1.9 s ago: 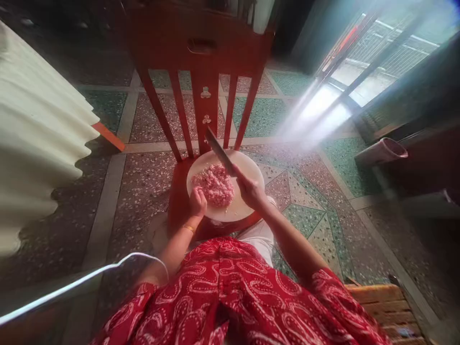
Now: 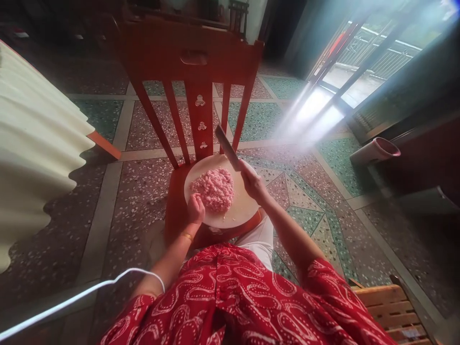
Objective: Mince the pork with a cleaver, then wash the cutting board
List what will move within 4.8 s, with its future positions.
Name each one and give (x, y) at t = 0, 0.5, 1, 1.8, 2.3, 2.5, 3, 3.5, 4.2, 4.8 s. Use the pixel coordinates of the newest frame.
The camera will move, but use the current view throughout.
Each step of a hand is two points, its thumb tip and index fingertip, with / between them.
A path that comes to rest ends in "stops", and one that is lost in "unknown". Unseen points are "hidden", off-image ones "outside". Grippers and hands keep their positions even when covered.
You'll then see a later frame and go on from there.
steel cleaver with dark handle: (228, 148) (229, 145) (230, 142) (239, 120) (219, 139) (222, 182) (220, 189) (218, 186) (225, 160) (218, 189)
left hand: (199, 197)/(200, 195) (198, 198)/(200, 195) (199, 197)/(200, 195) (199, 197)/(200, 195) (199, 197)/(201, 195) (200, 198)/(201, 195) (200, 198)/(201, 195) (200, 197)/(201, 194) (195, 201)/(196, 199) (198, 206)/(198, 204)

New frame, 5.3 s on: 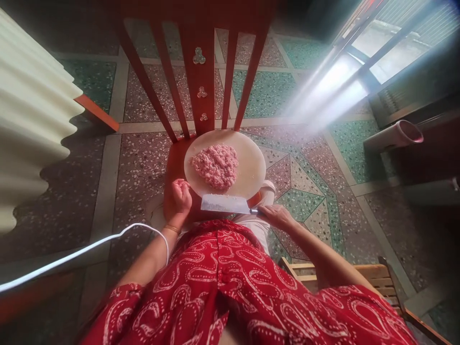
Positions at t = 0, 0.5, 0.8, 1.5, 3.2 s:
steel cleaver with dark handle: (226, 204) (222, 181) (222, 161) (225, 163) (213, 146)
left hand: (183, 184)/(183, 181) (181, 186)/(181, 184) (188, 180)/(188, 178) (197, 173)/(197, 172) (197, 173)/(198, 172)
right hand: (258, 214)/(256, 208) (249, 181)/(251, 179) (246, 174)/(249, 175) (241, 183)/(240, 170) (232, 179)/(230, 166)

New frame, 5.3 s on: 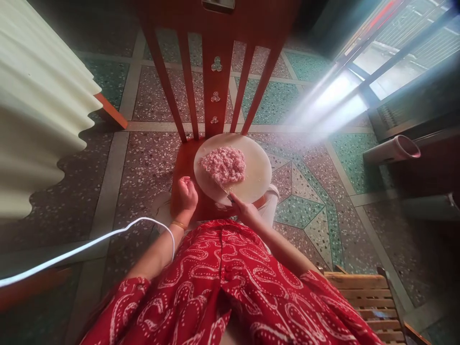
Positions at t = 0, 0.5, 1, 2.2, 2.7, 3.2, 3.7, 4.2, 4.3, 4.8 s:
steel cleaver with dark handle: (217, 182) (217, 184) (222, 178) (222, 172) (222, 169) (236, 161) (243, 154) (250, 141) (251, 134) (245, 156)
right hand: (235, 204)/(230, 191) (238, 207)/(233, 195) (245, 204)/(240, 191) (238, 198)/(235, 186) (240, 198)/(237, 185) (250, 188)/(248, 177) (257, 180)/(255, 170) (261, 174)/(260, 164) (258, 173)/(258, 162) (255, 174)/(253, 165)

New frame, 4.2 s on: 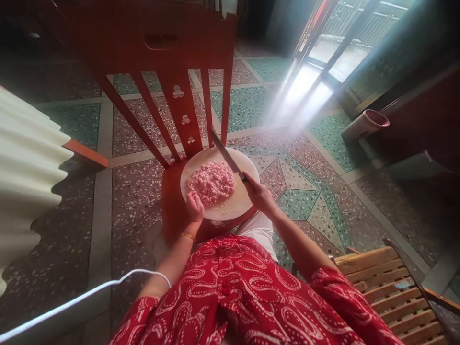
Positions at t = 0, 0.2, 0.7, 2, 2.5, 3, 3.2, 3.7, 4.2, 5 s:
steel cleaver with dark handle: (226, 154) (226, 148) (227, 169) hidden (221, 172) (210, 165) (213, 147) (213, 175) (210, 181) hidden

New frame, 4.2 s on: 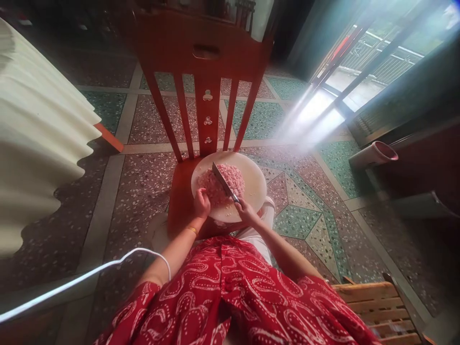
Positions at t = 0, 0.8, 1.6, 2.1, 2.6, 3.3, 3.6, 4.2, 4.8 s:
steel cleaver with dark handle: (222, 180) hidden (254, 190) (248, 171) (228, 189) (256, 188) (243, 184) (236, 177) (242, 151)
left hand: (205, 194)/(205, 191) (203, 194)/(204, 192) (201, 178)/(199, 174) (208, 173)/(208, 174) (214, 195)/(218, 189) (213, 188)/(207, 183) unknown

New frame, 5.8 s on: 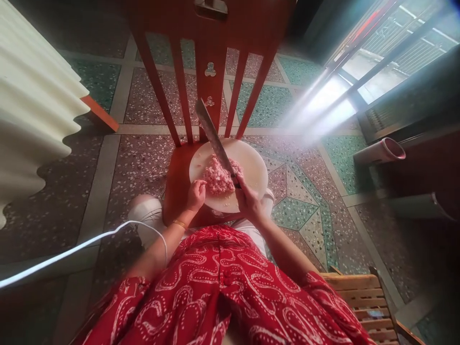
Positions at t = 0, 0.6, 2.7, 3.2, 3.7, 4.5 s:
steel cleaver with dark handle: (215, 140) (218, 168) (239, 122) (224, 154) (226, 179) (230, 169)
right hand: (235, 193)/(232, 178) (235, 194)/(233, 182) (244, 190)/(243, 175) (243, 192)/(240, 180) (246, 196)/(243, 187) (252, 200)/(248, 191)

